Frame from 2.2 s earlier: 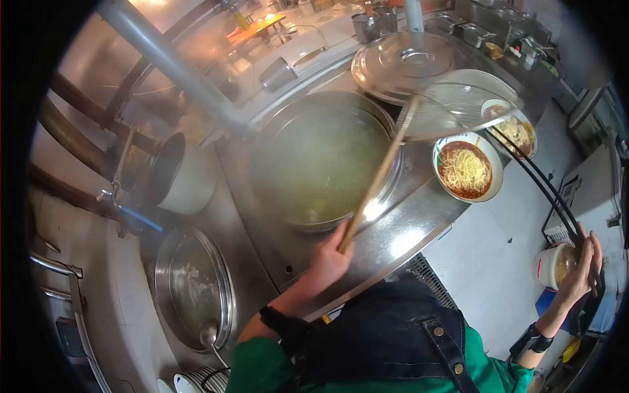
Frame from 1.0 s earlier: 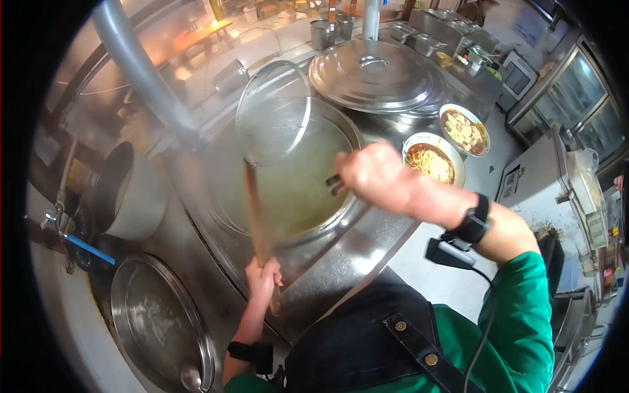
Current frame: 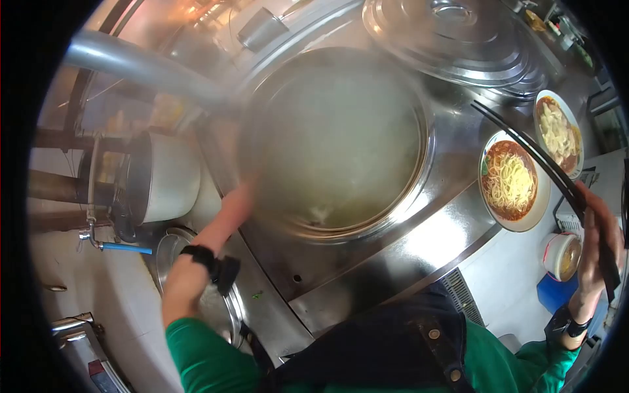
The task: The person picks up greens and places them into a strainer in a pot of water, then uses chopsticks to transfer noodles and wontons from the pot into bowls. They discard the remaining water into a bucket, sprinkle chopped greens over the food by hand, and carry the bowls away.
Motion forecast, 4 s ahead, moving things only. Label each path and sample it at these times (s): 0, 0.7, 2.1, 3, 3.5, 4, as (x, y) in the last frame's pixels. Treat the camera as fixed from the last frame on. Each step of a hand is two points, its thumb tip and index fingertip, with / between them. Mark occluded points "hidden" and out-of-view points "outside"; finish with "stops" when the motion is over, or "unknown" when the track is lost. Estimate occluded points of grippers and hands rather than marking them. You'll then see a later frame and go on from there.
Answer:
wire mesh strainer with wooden handle: hidden (359, 132) (271, 195) (246, 202) (299, 182) (528, 88)
pair of long dark chopsticks: (555, 172) (554, 141) (435, 186) (446, 158) (469, 206) (585, 210)
small portion of wontons: hidden hidden (276, 191) (248, 204) (315, 189) (565, 114)
small clump of yellow noodles: hidden hidden (303, 186) (265, 200) (321, 187) (536, 109)
left hand: (251, 196)/(250, 182) (349, 208)/(359, 211) (306, 325)/(309, 304) (297, 319)/(299, 300) (320, 316)/(323, 294) (424, 261)/(435, 237)
right hand: (589, 209)/(588, 193) (605, 176)/(603, 158) (459, 187)/(460, 154) (482, 164)/(478, 160) (506, 232)/(503, 222) (578, 238)/(587, 238)

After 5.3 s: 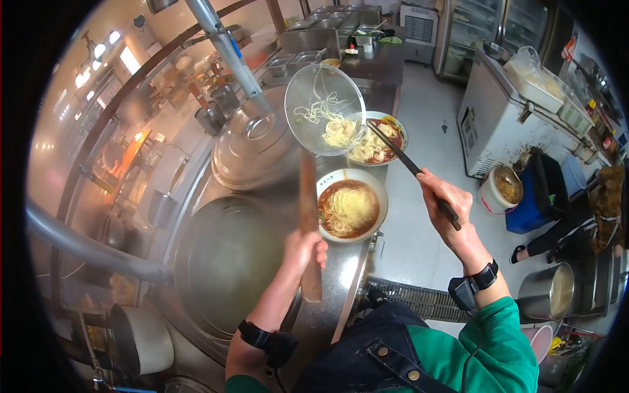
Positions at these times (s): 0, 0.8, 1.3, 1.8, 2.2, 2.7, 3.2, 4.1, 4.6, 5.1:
wire mesh strainer with wooden handle: (322, 120) (326, 119) (317, 119) (299, 125) (297, 129) (279, 177) (292, 206) (291, 192) (287, 200) (291, 201)
pair of long dark chopsticks: (411, 169) (384, 173) (418, 175) (410, 172) (403, 163) (420, 147) (450, 213) (416, 146) (411, 155) (410, 155)
small portion of wontons: (339, 131) (349, 134) (369, 143) (369, 143) (369, 143) hidden hidden hidden hidden hidden
small clump of yellow noodles: (324, 118) (327, 118) (332, 126) (319, 131) (322, 132) (309, 164) (320, 206) (313, 196) (311, 199) (314, 201)
left hand: (318, 237)/(321, 224) (321, 235)/(323, 224) (320, 233)/(319, 221) (309, 234)/(311, 224) (307, 242)/(309, 229) (280, 326)/(282, 307) (288, 352)/(287, 332) (334, 357)/(321, 338) (343, 356)/(330, 336) (349, 357)/(335, 338)
right hand: (426, 185)/(423, 178) (399, 189)/(397, 179) (446, 185)/(452, 164) (442, 180)/(447, 162) (430, 170)/(430, 161) (477, 165)/(473, 154) (491, 218)/(487, 201) (440, 124)/(436, 127) (440, 134)/(436, 138) (447, 137)/(441, 140)

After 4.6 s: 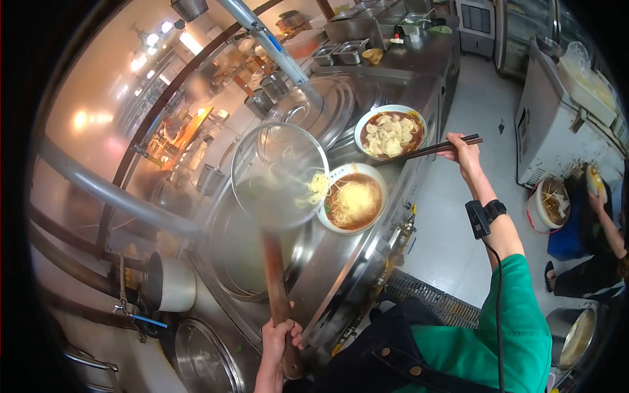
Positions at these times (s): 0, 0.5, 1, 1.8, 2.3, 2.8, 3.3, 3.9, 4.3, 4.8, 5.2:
wire mesh strainer with wooden handle: (278, 187) (282, 188) (293, 182) (315, 161) (296, 165) (277, 181) (274, 184) (271, 196) (267, 196) (274, 187) (273, 191)
pair of long dark chopsticks: (418, 153) (416, 153) (419, 142) (431, 185) (438, 132) (410, 121) (414, 93) (398, 121) (461, 127) (444, 129) (423, 147)
small clump of yellow noodles: (316, 187) (318, 189) (322, 187) (352, 201) (352, 201) (352, 201) hidden hidden hidden hidden hidden
left hand: (290, 324)/(292, 306) (293, 326)/(294, 308) (308, 320)/(305, 303) (313, 330)/(301, 313) (306, 328)/(301, 315) (311, 320)/(301, 305) (350, 308)/(334, 294) (349, 303)/(333, 295) (340, 299)/(326, 292) (344, 289)/(331, 282) (344, 292)/(335, 281)
right hand: (451, 134)/(448, 137) (459, 137)/(454, 141) (475, 127)/(467, 125) (480, 190)/(473, 183) (478, 113)/(470, 105) (436, 91)/(428, 78) (426, 73)/(413, 64) (429, 92)/(425, 93) (485, 111)/(483, 110) (459, 124)/(456, 121) (455, 138)/(452, 136)

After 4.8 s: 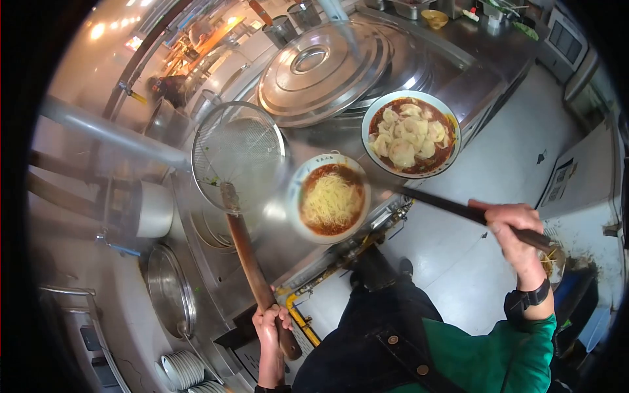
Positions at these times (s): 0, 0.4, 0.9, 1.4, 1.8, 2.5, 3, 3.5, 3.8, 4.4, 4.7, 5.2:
wire mesh strainer with wooden handle: (239, 169) (237, 172) (236, 168) (225, 189) (214, 197) (198, 159) (212, 186) (235, 198) (220, 174) (235, 183) (216, 192) (209, 182)
pair of long dark chopsticks: (467, 212) (421, 225) (458, 169) (384, 112) (424, 103) (408, 111) (401, 142) (390, 137) (406, 121) (429, 156) (426, 163) (426, 164)
left hand: (276, 309)/(272, 288) (276, 309)/(276, 289) (276, 303)/(276, 284) (276, 317)/(275, 298) (266, 313)/(266, 296) (195, 253)/(184, 240) (204, 235)/(202, 231) (241, 215)/(237, 220) (220, 216)/(223, 218) (229, 237)/(234, 237) (217, 237)/(222, 238) (205, 244)/(213, 243)
right hand: (491, 221)/(490, 215) (469, 241)/(468, 238) (522, 175)/(517, 171) (423, 75)/(420, 79) (476, 73)/(469, 75) (496, 106)/(487, 97) (481, 162)/(478, 146) (473, 164)/(473, 142) (511, 200)/(513, 169) (505, 259)/(517, 227) (496, 263)/(509, 236) (497, 250)/(510, 225)

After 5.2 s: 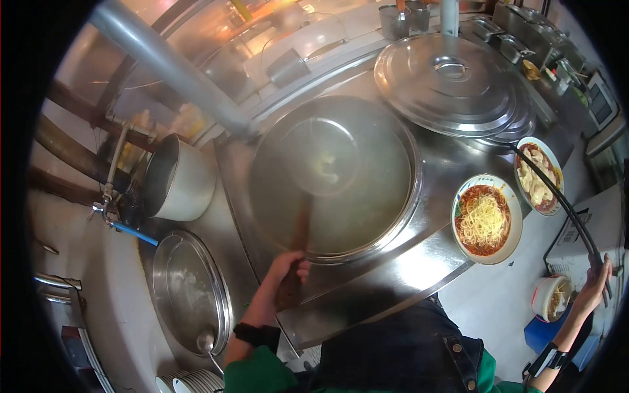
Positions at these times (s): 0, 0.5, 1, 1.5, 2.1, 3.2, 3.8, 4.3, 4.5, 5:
wire mesh strainer with wooden handle: (320, 164) (294, 190) (374, 206) (407, 209) (352, 208) (348, 201) (315, 240) (302, 250) (302, 249) (275, 150)
pair of long dark chopsticks: (570, 210) (564, 221) (565, 304) (437, 298) hidden (513, 287) (572, 309) (421, 231) (410, 266) (508, 262)
clump of noodle and wonton scraps: (327, 167) (356, 178) (387, 190) (418, 203) (364, 201) (357, 200) (340, 228) (324, 237) (315, 239) (291, 135)
left hand: (300, 251)/(307, 250) (265, 228)/(266, 214) (347, 248)/(349, 253) (358, 284)/(369, 280) (323, 295)/(328, 289) (310, 289)/(320, 284) (314, 344)/(326, 333) (312, 355)/(323, 342) (311, 353)/(322, 339) (259, 230)/(254, 225)
right hand: (606, 266)/(606, 255) (602, 271)/(602, 259) (572, 323)/(569, 316) (468, 276)/(458, 279) (445, 272)/(442, 271) (540, 309)/(531, 303) (577, 317)/(576, 303) (466, 245)/(456, 243) (447, 277)/(441, 267) (541, 296)/(538, 285)

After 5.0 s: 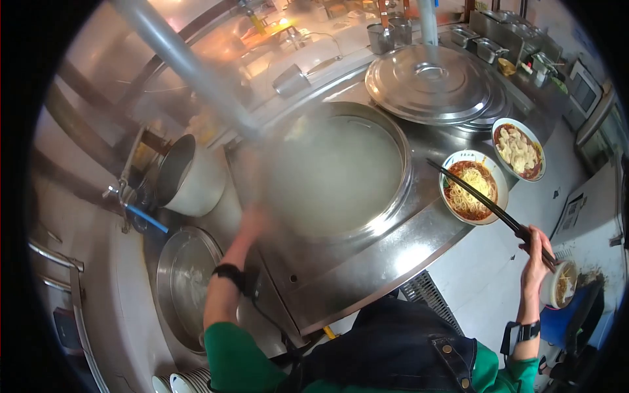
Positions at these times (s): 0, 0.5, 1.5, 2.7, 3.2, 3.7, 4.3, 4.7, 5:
wire mesh strainer with wooden handle: (283, 142) (312, 184) (328, 197) (309, 219) (320, 189) (551, 99) hidden hidden hidden
pair of long dark chopsticks: (496, 209) (523, 220) (449, 234) (433, 236) (424, 227) (596, 237) hidden hidden hidden
clump of noodle and wonton scraps: (297, 130) (307, 143) (336, 184) (322, 203) (329, 180) (558, 100) hidden hidden hidden
left hand: (268, 213)/(263, 211) (301, 229)/(301, 227) (324, 297)/(334, 291) (327, 330)/(337, 319) (333, 309)/(338, 298) (501, 224)/(509, 241) (609, 292)/(607, 291) stops
right hand: (536, 234)/(531, 227) (567, 258)/(563, 250) (493, 239)/(486, 239) (475, 237)/(466, 236) (451, 230)/(444, 229) (607, 261)/(601, 253) unknown

